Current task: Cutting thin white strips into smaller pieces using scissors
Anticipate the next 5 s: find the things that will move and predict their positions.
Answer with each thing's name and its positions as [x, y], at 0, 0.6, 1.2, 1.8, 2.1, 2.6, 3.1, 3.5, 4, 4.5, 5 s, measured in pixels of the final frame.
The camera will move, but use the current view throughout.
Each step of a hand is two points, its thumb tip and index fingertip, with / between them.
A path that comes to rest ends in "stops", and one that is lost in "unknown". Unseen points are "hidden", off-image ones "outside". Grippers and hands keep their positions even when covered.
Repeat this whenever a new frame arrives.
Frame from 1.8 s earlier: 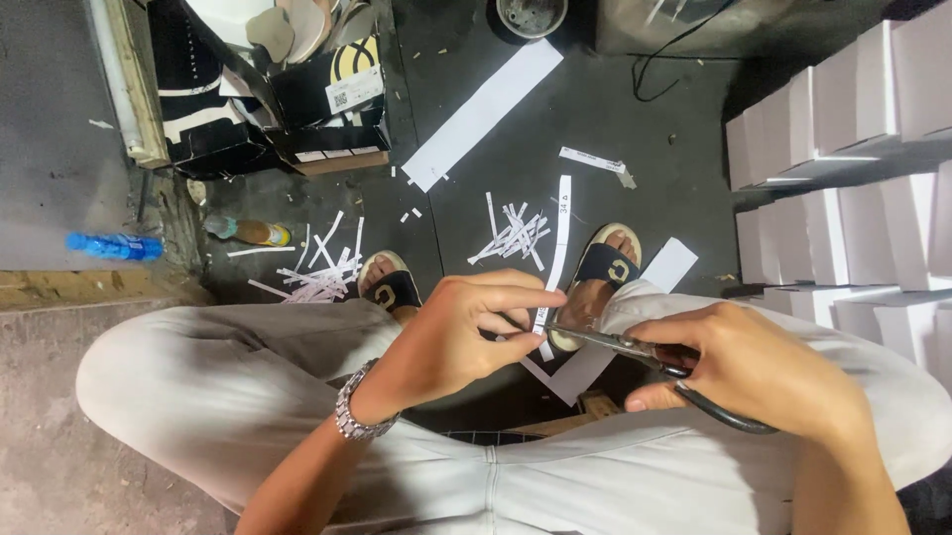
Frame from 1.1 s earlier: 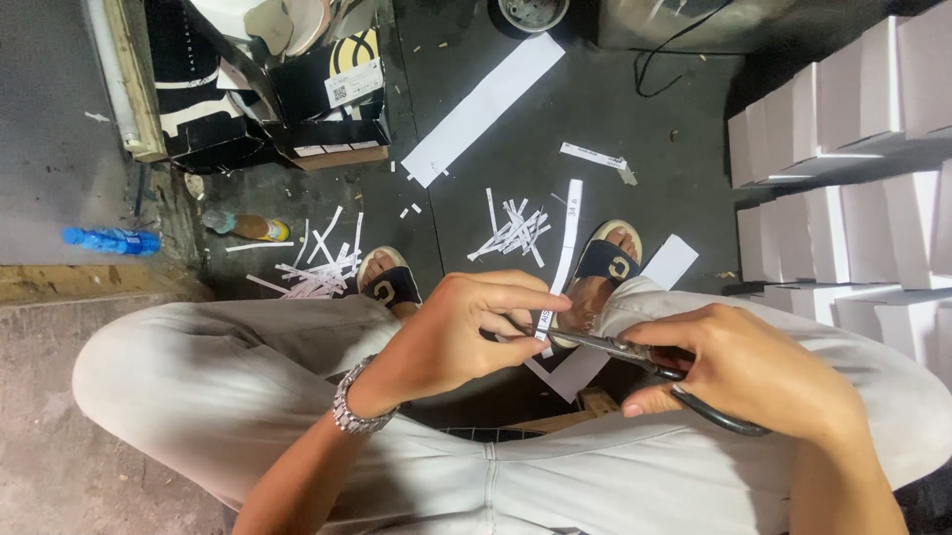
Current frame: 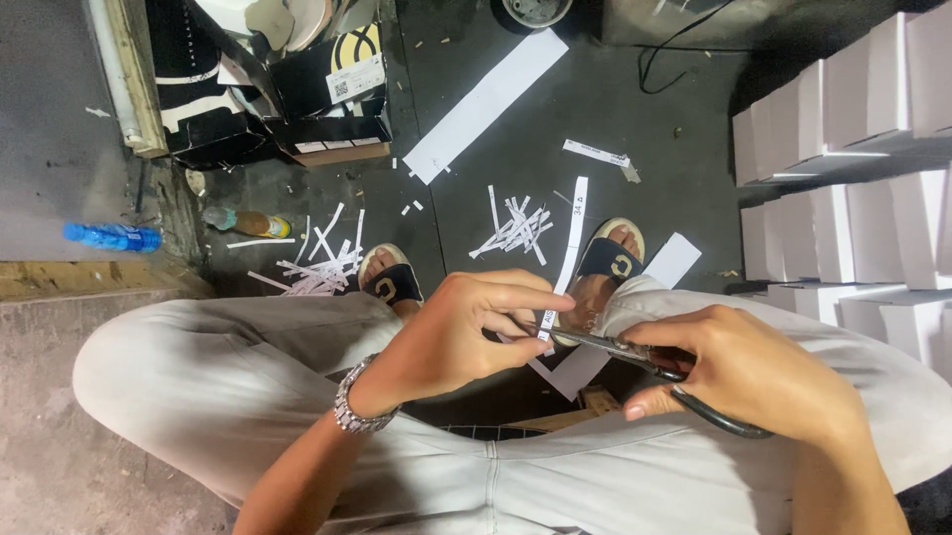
black-handled metal scissors: [649, 363] [649, 365] [658, 367] [651, 368] [651, 368] [714, 358] [703, 365] [695, 379] [692, 370] [670, 352] [651, 304]
thin white paper strip: [571, 254] [572, 255] [569, 247] [572, 256] [573, 257] [540, 190] [467, 192] [392, 153] [488, 209] stops
thin white paper strip: [359, 230] [359, 230] [359, 230] [359, 230] [359, 230] [359, 230] [359, 230] [359, 230] [359, 230] [355, 233] [444, 183]
left hand: [550, 350]/[576, 308] [548, 350]/[575, 313] [543, 346]/[568, 313] [548, 351]/[571, 320] [548, 353]/[571, 318] [527, 269]/[539, 240] [460, 232]/[470, 209] [405, 183]/[416, 188] [424, 235]/[407, 215] [355, 252]/[351, 251] [439, 180]/[448, 168]
right hand: [624, 426]/[634, 375] [623, 429]/[640, 381] [630, 435]/[645, 378] [623, 432]/[643, 378] [623, 432]/[654, 384] [669, 399]/[688, 359] [662, 404]/[691, 371] [662, 420]/[673, 369] [663, 404]/[683, 375] [648, 393]/[664, 343] [607, 321]/[639, 308]

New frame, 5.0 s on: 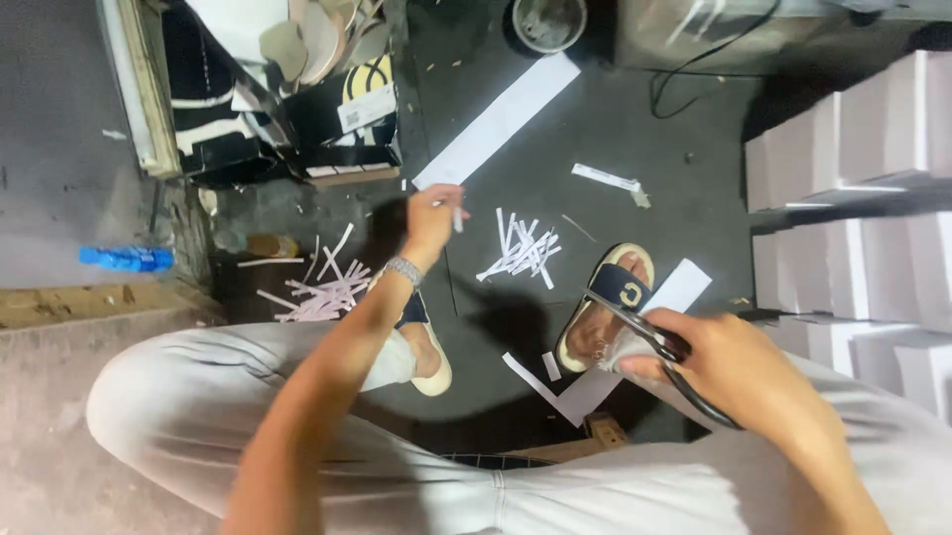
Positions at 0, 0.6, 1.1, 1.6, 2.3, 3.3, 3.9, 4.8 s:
black-handled metal scissors: [666, 352] [689, 398] [670, 400] [662, 417] [663, 420] [657, 422] [666, 424] [672, 434]
thin white paper strip: [457, 217] [531, 364] [496, 338] [537, 351] [537, 350] [540, 350] [407, 170] hidden
left hand: [451, 206]/[461, 195] [525, 349]/[537, 320] [522, 350]/[530, 328] [534, 389]/[558, 371] [536, 399]/[563, 376] [541, 402]/[566, 378] [407, 211]/[418, 194] [407, 259]/[397, 246]
right hand: [621, 369]/[653, 354] [646, 421]/[658, 400] [630, 432]/[664, 414] [627, 469]/[654, 431] [632, 476]/[653, 431] [628, 472]/[647, 431] [637, 466]/[653, 427] [655, 465]/[669, 441]

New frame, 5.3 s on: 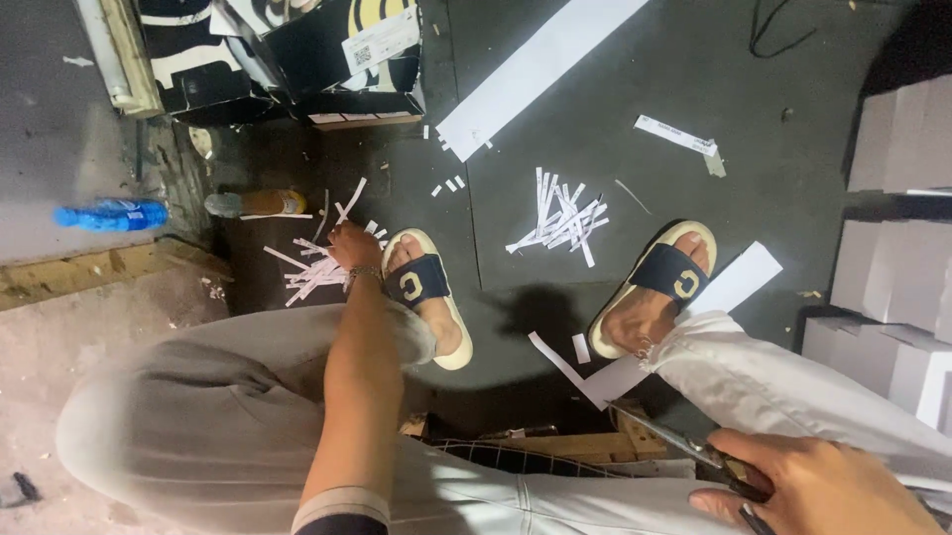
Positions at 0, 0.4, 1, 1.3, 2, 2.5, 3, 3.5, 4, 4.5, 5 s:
black-handled metal scissors: [721, 467] [722, 454] [672, 396] [690, 390] [832, 478] [757, 504] [748, 506] [757, 510] [746, 505] [734, 489] [702, 482]
thin white paper strip: hidden [366, 181] [611, 398] [646, 386] [634, 428] [647, 422] [655, 428] [636, 404] [424, 143] hidden hidden
left hand: [357, 236]/[353, 230] [365, 196]/[363, 192] [617, 365]/[628, 348] [636, 418]/[640, 373] [618, 486]/[654, 463] [638, 505]/[665, 470] [645, 516]/[669, 485] [623, 479]/[643, 453] [438, 187]/[435, 170] [534, 207]/[526, 204] [396, 232]/[386, 212]
right hand: [694, 497]/[721, 475] [696, 488]/[718, 456] [615, 418]/[639, 385] [620, 408]/[649, 374] [749, 525]/[767, 452] outside/[721, 496] outside/[714, 497] outside/[752, 521] outside/[736, 507] [710, 534]/[715, 467] [695, 533]/[702, 460]

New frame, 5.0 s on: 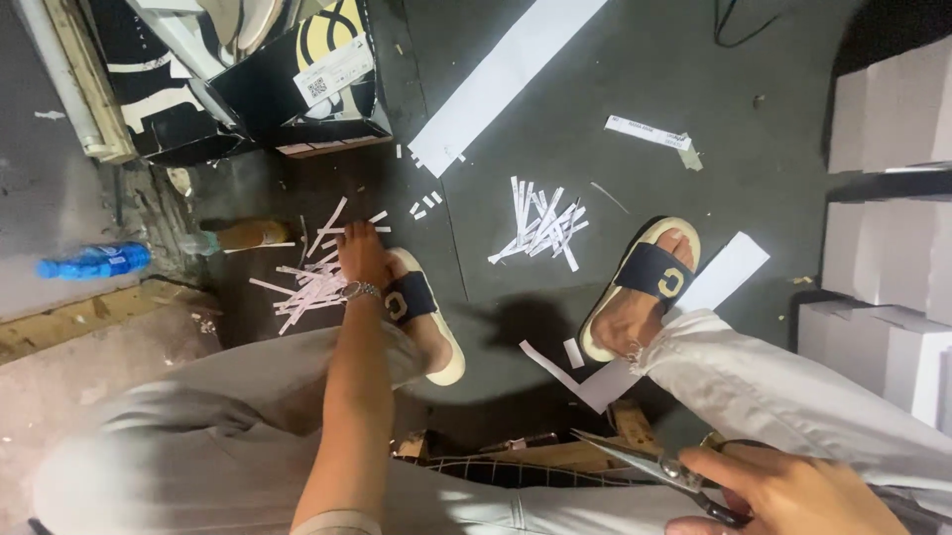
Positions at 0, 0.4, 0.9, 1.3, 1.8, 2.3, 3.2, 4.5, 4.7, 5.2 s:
black-handled metal scissors: [684, 479] [683, 471] [677, 466] [693, 411] [612, 417] [718, 406] [654, 423] [736, 511] [731, 508] [723, 502]
thin white paper strip: [361, 229] [359, 227] [362, 223] [400, 290] outside outside outside outside outside outside
left hand: [380, 248]/[369, 230] [379, 228]/[376, 227] [392, 233]/[386, 242] [382, 194]/[376, 208] [560, 394]/[566, 425] [616, 475]/[616, 432] [595, 450]/[604, 437] [583, 496]/[605, 475] [585, 499]/[608, 474] [588, 505]/[612, 479]
right hand: [678, 531]/[684, 457] [653, 510]/[668, 458] [651, 505]/[669, 452] [642, 432]/[665, 392] [568, 443]/[589, 357] [629, 420]/[683, 336] [580, 440]/[620, 368] outside/[702, 511] outside/[700, 511] outside/[696, 507]

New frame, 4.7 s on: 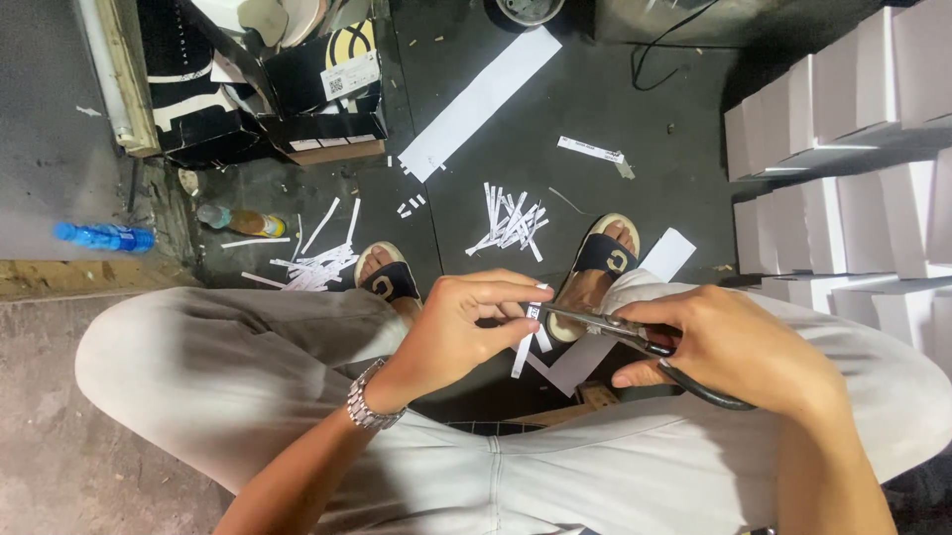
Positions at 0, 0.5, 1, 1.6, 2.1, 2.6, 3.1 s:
black-handled metal scissors: [646, 340] [640, 338] [644, 342] [663, 326] [656, 351] [663, 359] [646, 351]
thin white paper strip: [525, 337] [525, 337] [525, 343] [432, 237] [393, 229] hidden hidden
left hand: [536, 324]/[552, 298] [538, 327]/[554, 300] [541, 334]/[557, 307] [430, 208]/[442, 185] [399, 199]/[393, 183] [443, 211]/[439, 196] [356, 251]/[340, 240]
right hand: [611, 389]/[626, 354] [610, 384]/[623, 352] [617, 388]/[629, 357] [632, 352]/[662, 338] [637, 375]/[652, 347] [644, 384]/[658, 357] [632, 380]/[642, 346]

